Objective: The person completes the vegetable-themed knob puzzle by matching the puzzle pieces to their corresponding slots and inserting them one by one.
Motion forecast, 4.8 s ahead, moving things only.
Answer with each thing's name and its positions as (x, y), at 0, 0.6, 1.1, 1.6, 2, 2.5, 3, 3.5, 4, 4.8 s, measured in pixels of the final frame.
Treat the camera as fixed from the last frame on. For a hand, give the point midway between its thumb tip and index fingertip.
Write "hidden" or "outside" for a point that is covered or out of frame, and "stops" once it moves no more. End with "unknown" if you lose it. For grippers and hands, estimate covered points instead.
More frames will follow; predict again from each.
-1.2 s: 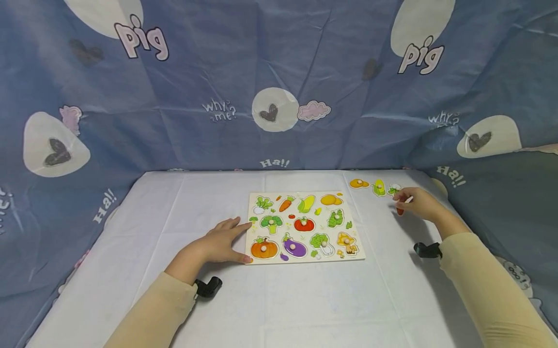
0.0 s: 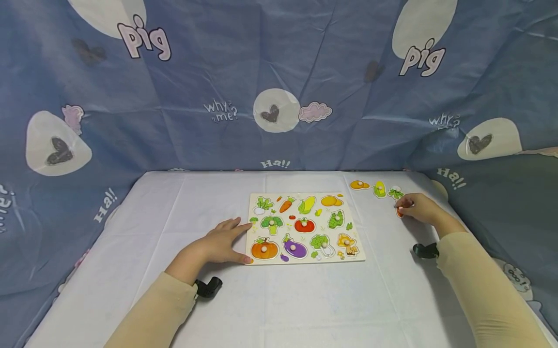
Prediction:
orange carrot puzzle piece: (401, 210) (399, 210) (395, 210) (385, 208) (374, 206) (357, 201) (338, 200) (314, 199) (295, 202) (286, 206)
right hand: (391, 209) (392, 211) (387, 211) (376, 209) (366, 207) (350, 202) (331, 200) (307, 200) (289, 201) (278, 205)

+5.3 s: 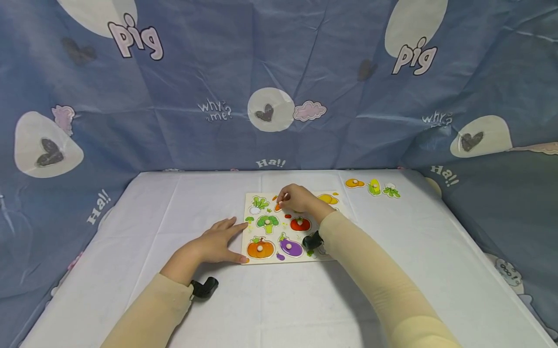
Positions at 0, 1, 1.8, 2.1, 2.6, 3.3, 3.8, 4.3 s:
right hand: (273, 205) (285, 200) (321, 194) (333, 193) (346, 187) stops

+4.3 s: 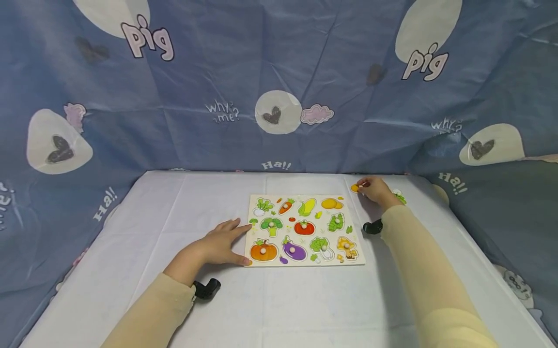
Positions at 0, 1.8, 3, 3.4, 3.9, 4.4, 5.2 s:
yellow-brown potato puzzle piece: (358, 188) (340, 199) (330, 203) stops
right hand: (353, 187) (334, 197) (324, 203) (324, 203) (324, 202) (338, 195) (363, 188)

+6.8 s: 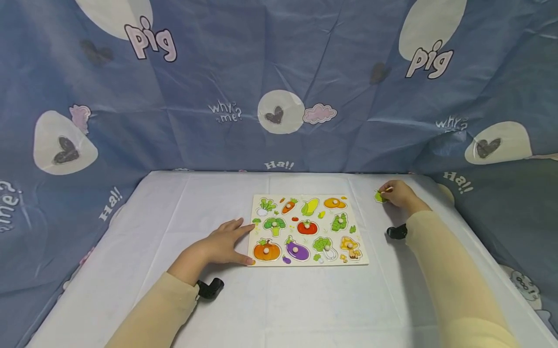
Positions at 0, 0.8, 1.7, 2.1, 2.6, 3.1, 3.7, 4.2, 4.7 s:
yellow-green corn puzzle piece: (382, 195) (366, 196) (335, 205) (321, 207) (310, 208) stops
right hand: (376, 194) (359, 193) (328, 202) (315, 204) (305, 206) (303, 207) (302, 207) (303, 206) (310, 202)

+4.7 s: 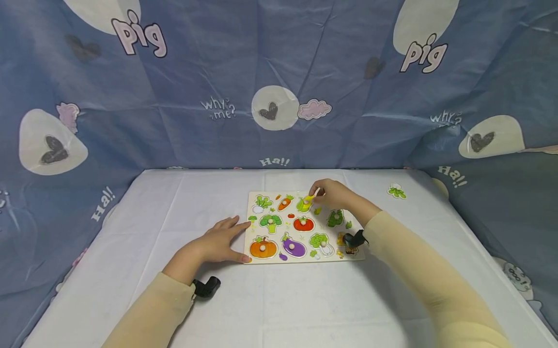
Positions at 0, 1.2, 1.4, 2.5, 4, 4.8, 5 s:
white radish puzzle piece with green leaves: (397, 191) (397, 191) (397, 191) (397, 191) (390, 195) (382, 204) (378, 204)
right hand: (305, 199) (350, 195) (358, 195) (394, 192) (384, 193) (374, 200) (369, 203)

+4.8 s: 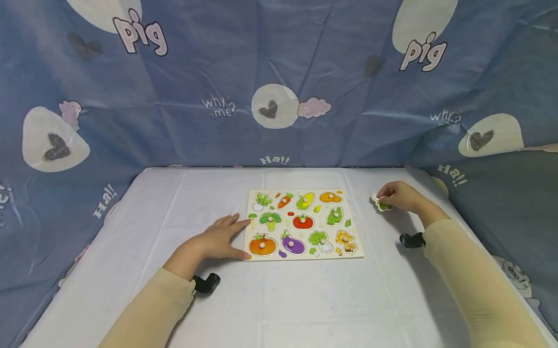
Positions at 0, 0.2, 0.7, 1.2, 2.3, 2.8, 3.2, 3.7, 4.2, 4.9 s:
white radish puzzle piece with green leaves: (381, 202) (377, 203) (359, 206) (333, 204) (281, 203) (270, 206) (266, 209) (264, 209) stops
right hand: (373, 199) (368, 201) (351, 205) (325, 203) (275, 202) (265, 204) (259, 207) stops

